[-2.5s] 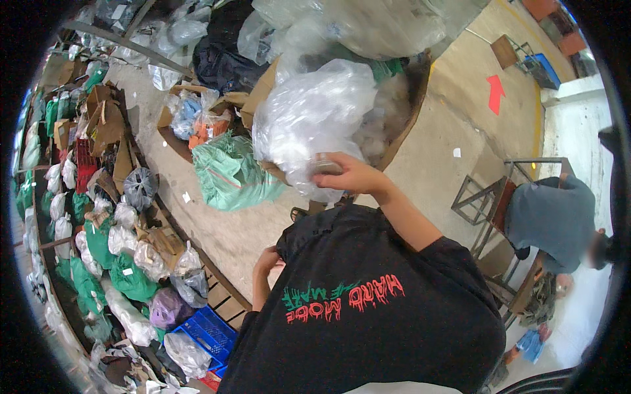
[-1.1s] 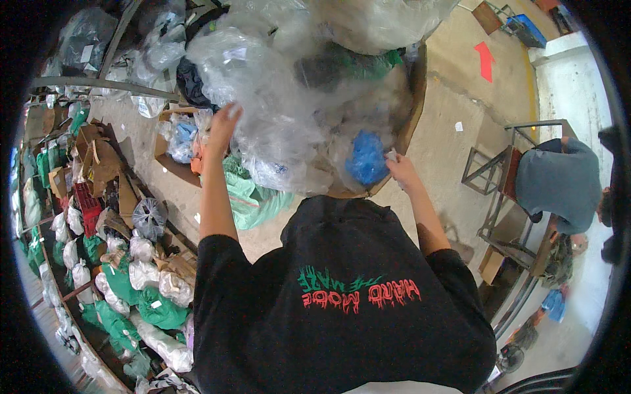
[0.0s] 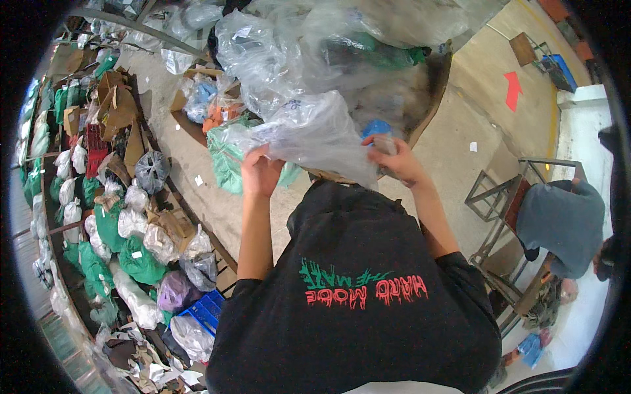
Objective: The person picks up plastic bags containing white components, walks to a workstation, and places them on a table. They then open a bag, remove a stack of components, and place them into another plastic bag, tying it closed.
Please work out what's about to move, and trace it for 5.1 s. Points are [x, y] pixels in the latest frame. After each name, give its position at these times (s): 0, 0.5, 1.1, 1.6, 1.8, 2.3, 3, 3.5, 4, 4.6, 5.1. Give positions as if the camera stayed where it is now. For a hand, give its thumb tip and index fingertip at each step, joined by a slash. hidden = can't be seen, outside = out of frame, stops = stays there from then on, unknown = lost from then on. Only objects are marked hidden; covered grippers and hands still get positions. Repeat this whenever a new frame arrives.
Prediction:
clear plastic bag with blue print: [308, 133] [353, 130] [229, 217] [266, 194] [261, 200] [251, 214] [246, 244] [257, 236] [237, 226] [230, 140] hidden
clear plastic bag with sticker: hidden hidden hidden [353, 114] [357, 115] [268, 138] [254, 189] [282, 187] [265, 178] [285, 170] [364, 211]
translucent white plastic bag: hidden hidden hidden hidden hidden hidden hidden hidden hidden [335, 120] [437, 235]
blue plastic bag: [377, 131] [377, 131] [377, 131] [377, 131] [377, 131] [377, 131] [362, 148] [395, 119] stops
small white card piece: [385, 146] [379, 146] [406, 121] [427, 100] [431, 106] [422, 115] hidden hidden [348, 124] [398, 117] [468, 294]
left hand: [265, 149]/[269, 128] [347, 175]/[331, 147] [223, 216]/[206, 217] [293, 180]/[271, 156] [316, 165]/[300, 142] [217, 195]/[214, 179] [218, 230]/[218, 212] [249, 215]/[252, 203] [235, 204]/[235, 193] [295, 135]/[293, 118] [376, 175]/[383, 168]
right hand: [370, 155]/[365, 143] [370, 128]/[364, 122] [346, 177]/[348, 175] [423, 103]/[405, 86] [432, 107]/[414, 82] [409, 105]/[407, 101] [357, 146]/[361, 142] [342, 150]/[346, 142] [339, 118]/[340, 120] [406, 129]/[386, 103] [486, 291]/[489, 285]

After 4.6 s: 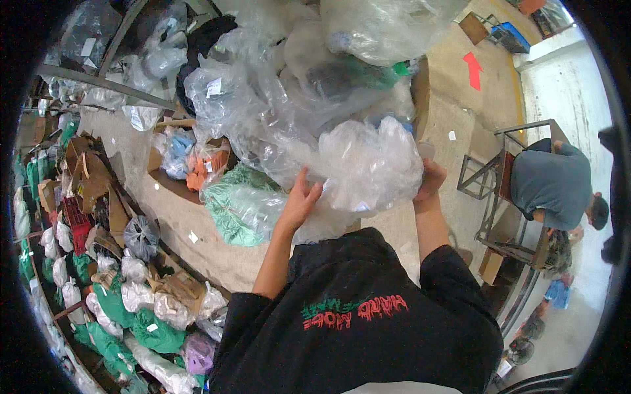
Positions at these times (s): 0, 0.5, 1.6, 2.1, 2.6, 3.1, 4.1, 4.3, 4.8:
clear plastic bag with sticker: [317, 225] [405, 242] [473, 139] [473, 82] [493, 57] [475, 31] outside outside outside
translucent white plastic bag: [365, 165] [468, 240] [517, 212] [531, 171] [545, 112] [510, 66] [491, 8] outside outside
small white card piece: [425, 153] [499, 275] [532, 263] [547, 245] [574, 156] hidden hidden hidden hidden
left hand: [321, 187]/[308, 167] [412, 209]/[415, 199] [474, 198]/[483, 188] [483, 120]/[491, 119] [500, 75]/[501, 69] [491, 44]/[489, 40] outside outside outside
right hand: [436, 162]/[410, 139] [513, 268]/[514, 262] [541, 259]/[539, 253] [558, 246]/[557, 242] [578, 156]/[569, 145] [516, 67]/[510, 70] outside/[480, 1] outside outside

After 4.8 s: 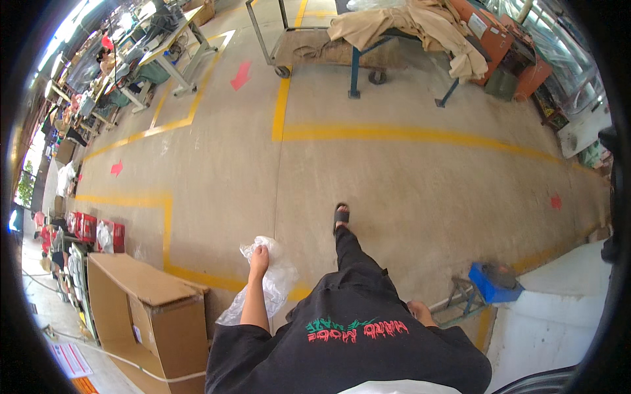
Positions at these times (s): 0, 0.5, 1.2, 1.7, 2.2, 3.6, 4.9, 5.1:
clear plastic bag with sticker: [264, 284] [252, 185] [207, 97] [201, 78] [213, 31] outside outside outside
translucent white plastic bag: [399, 228] [358, 112] [271, 54] [238, 37] [270, 26] outside outside outside
left hand: [264, 248]/[264, 250] [249, 209]/[253, 215] [208, 87]/[208, 95] [205, 74]/[206, 80] [215, 26]/[213, 30] outside outside outside
right hand: [405, 302]/[405, 305] [331, 108]/[337, 109] [249, 59]/[255, 62] [243, 29]/[247, 32] [265, 28]/[266, 31] outside outside outside

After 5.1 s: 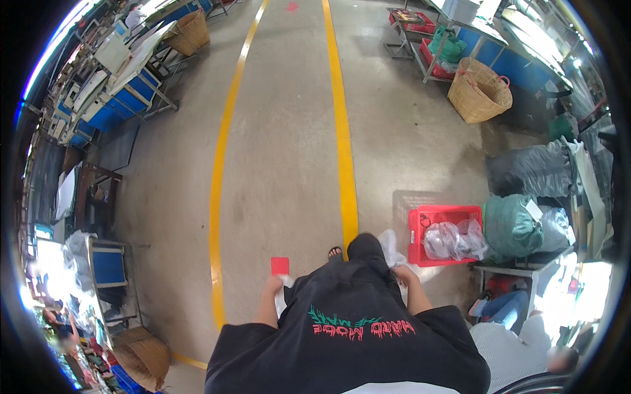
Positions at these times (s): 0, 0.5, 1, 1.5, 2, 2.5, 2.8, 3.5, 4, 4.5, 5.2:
clear plastic bag with sticker: [283, 294] [263, 157] [259, 79] [260, 33] [262, 9] outside outside outside outside outside outside
translucent white plastic bag: [390, 251] [393, 153] [355, 66] [340, 25] [331, 1] outside outside outside outside outside outside
left hand: [280, 274]/[282, 278] [289, 156]/[286, 163] [278, 92]/[282, 96] [277, 29]/[276, 35] [276, 18]/[277, 22] outside outside outside outside outside outside
right hand: [388, 267]/[392, 272] [383, 138]/[390, 145] [350, 63]/[357, 70] [340, 33]/[342, 38] [321, 0]/[325, 4] outside outside outside outside outside outside

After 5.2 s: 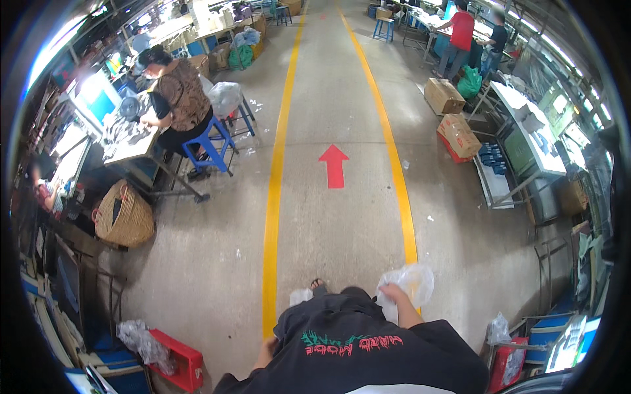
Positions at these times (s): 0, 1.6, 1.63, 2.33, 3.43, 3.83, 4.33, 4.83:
clear plastic bag with sticker: [299, 297] [253, 83] [253, 82] [258, 55] [269, 28] [273, 17] [273, 9] [264, 8]
translucent white plastic bag: [406, 289] hidden hidden [315, 53] [307, 27] [306, 22] [297, 12] [278, 13]
left hand: [280, 332]/[284, 335] [259, 78]/[259, 83] [261, 77]/[260, 83] [257, 50]/[257, 54] [267, 25]/[267, 27] [273, 16]/[274, 18] [272, 8]/[273, 10] [260, 8]/[260, 9]
right hand: [379, 288]/[385, 290] [323, 85]/[326, 90] [322, 79]/[325, 84] [309, 55]/[310, 58] [303, 27]/[305, 30] [303, 22]/[305, 24] [291, 13]/[293, 15] [286, 15]/[287, 16]

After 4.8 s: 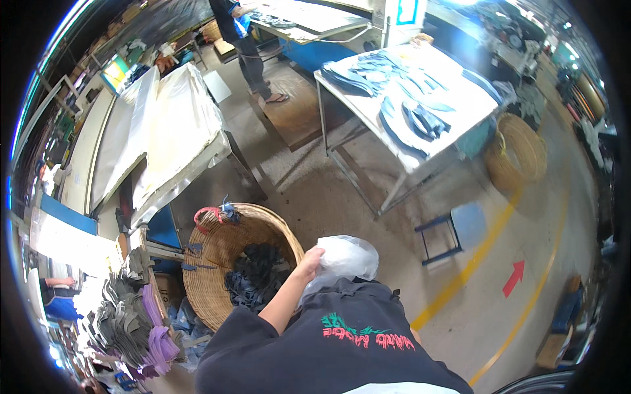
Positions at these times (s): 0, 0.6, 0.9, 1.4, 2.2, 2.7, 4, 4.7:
clear plastic bag with sticker: [345, 260] [283, 163] [243, 133] [219, 119] [200, 109] [198, 76] [221, 24] outside
translucent white plastic bag: [379, 304] [356, 185] [324, 141] [266, 103] [213, 73] [220, 53] outside [261, 5]
small white card piece: hidden hidden hidden hidden hidden hidden [264, 4] [249, 12]
left hand: [325, 250]/[332, 245] [265, 173]/[269, 170] [241, 124]/[245, 123] [193, 133]/[194, 132] [180, 111]/[184, 115] [190, 76]/[194, 77] [215, 22]/[218, 22] outside
right hand: [397, 323]/[393, 327] [345, 190]/[353, 195] [320, 141]/[324, 148] [293, 114]/[300, 117] [212, 79]/[216, 83] [216, 53]/[218, 57] outside/[269, 1] [253, 8]/[254, 10]

